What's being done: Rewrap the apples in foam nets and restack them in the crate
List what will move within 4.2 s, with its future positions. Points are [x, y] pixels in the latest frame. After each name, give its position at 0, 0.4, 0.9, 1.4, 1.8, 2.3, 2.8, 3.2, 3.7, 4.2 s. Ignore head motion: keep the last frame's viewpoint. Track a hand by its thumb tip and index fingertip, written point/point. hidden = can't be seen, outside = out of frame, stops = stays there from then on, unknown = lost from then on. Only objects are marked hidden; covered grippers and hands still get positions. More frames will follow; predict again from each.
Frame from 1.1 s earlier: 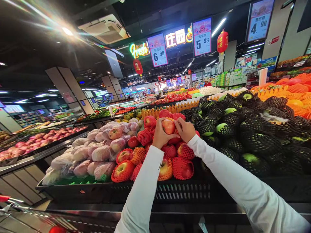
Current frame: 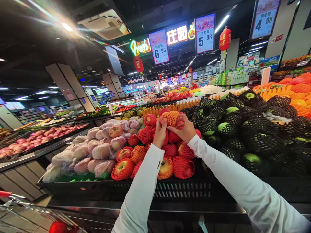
orange foam net: [172, 118] [175, 119] [175, 120] [176, 120] [175, 119] [174, 116] [166, 115] [169, 120] [168, 121] [164, 120]
left hand: [164, 119]/[166, 119] [169, 121]/[168, 117] [164, 119]/[162, 118] [163, 120]/[167, 119] [161, 119]/[164, 119] [168, 122]/[167, 115] [170, 124]/[161, 115] [173, 123]/[168, 119] [170, 120]/[167, 122] [162, 118]/[162, 120]
right hand: [167, 128]/[175, 119] [168, 128]/[175, 116] [175, 122]/[181, 117] [171, 125]/[180, 117] [174, 122]/[182, 115] [171, 126]/[181, 111] [174, 121]/[175, 114] [180, 118]/[176, 118] [178, 119]/[178, 121] [173, 125]/[176, 126]

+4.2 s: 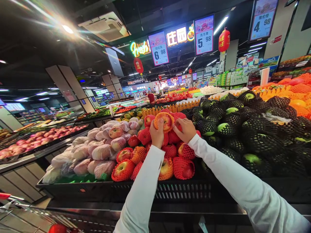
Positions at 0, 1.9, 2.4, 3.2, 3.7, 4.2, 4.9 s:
red-yellow apple: [164, 122] [169, 127] [170, 132] [172, 121] [152, 119] [145, 119] [156, 119]
orange foam net: [164, 121] [168, 126] [170, 132] [172, 122] [152, 120] [146, 120] [156, 120]
left hand: [162, 119]/[162, 121] [170, 122]/[168, 124] unknown
right hand: [173, 125]/[176, 127] [168, 136]/[168, 116] [168, 140]/[172, 123] [171, 128]/[180, 112] [179, 125]/[181, 111] [174, 128]/[179, 131] [176, 134]/[181, 123]

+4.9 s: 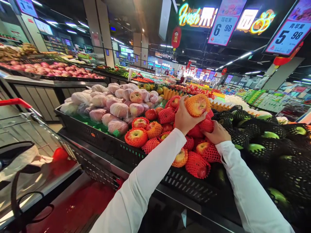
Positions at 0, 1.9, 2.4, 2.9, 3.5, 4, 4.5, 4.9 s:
apple in red foam net: hidden [207, 125] [207, 126] [217, 121] [236, 115] [226, 116] [223, 122] [212, 120]
red apple: hidden hidden hidden hidden hidden [203, 140] [203, 132] [199, 104]
right hand: [201, 130]/[210, 122] [204, 129]/[211, 125] [207, 135]/[212, 125] [210, 125]/[222, 120] [221, 118]/[245, 111] [215, 120]/[230, 113] [211, 124]/[224, 120] [204, 125]/[214, 117]

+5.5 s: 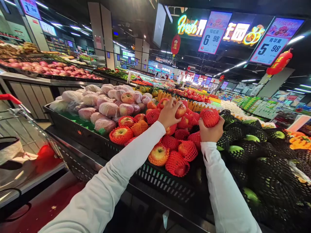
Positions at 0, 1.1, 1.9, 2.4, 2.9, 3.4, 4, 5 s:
apple in red foam net: [209, 117] [181, 133] [182, 135] stops
red apple: [180, 110] [176, 107] [185, 119] [184, 113] [189, 121] [187, 116] [185, 113] [185, 114]
red foam net: hidden hidden [204, 118] [204, 117] [198, 120] [198, 119] [194, 119] [192, 121]
left hand: [180, 118]/[182, 105] [183, 112]/[178, 103] [191, 127]/[188, 116] [191, 120]/[183, 103] [194, 129]/[194, 116] [195, 127]/[188, 109] [192, 121]/[182, 105] [192, 119]/[182, 108]
right hand: [200, 119]/[215, 116] [180, 131]/[186, 127] [210, 119]/[209, 117] [202, 119]/[202, 117] [190, 124]/[190, 118] [201, 121]/[196, 117] [190, 126]/[193, 122] [185, 127]/[189, 121]

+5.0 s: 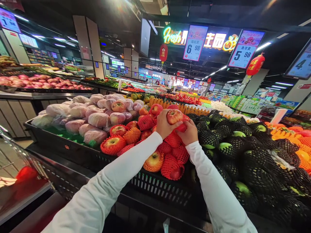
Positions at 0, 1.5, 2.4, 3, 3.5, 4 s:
red apple: [175, 117] [181, 121] [187, 121] [183, 123] [174, 110] [164, 95]
red foam net: [182, 124] [183, 122] [186, 121] [183, 123] [175, 111] [165, 96]
left hand: [182, 122]/[172, 112] [178, 127]/[182, 114] [172, 114]/[173, 112] [181, 133]/[181, 114] [178, 117]/[168, 103] [168, 100]/[159, 92]
right hand: [176, 129]/[179, 123] [172, 125]/[186, 114] [179, 122]/[198, 110] [180, 120]/[188, 116] [191, 119]/[199, 114] [184, 122]/[194, 119]

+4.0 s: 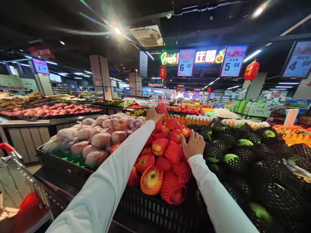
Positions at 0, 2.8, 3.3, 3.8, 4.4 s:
bunch of red foam nets: hidden outside outside [144, 127] [181, 138]
left hand: [165, 114]/[157, 108] outside outside [131, 120]/[136, 123] [177, 138]/[175, 136]

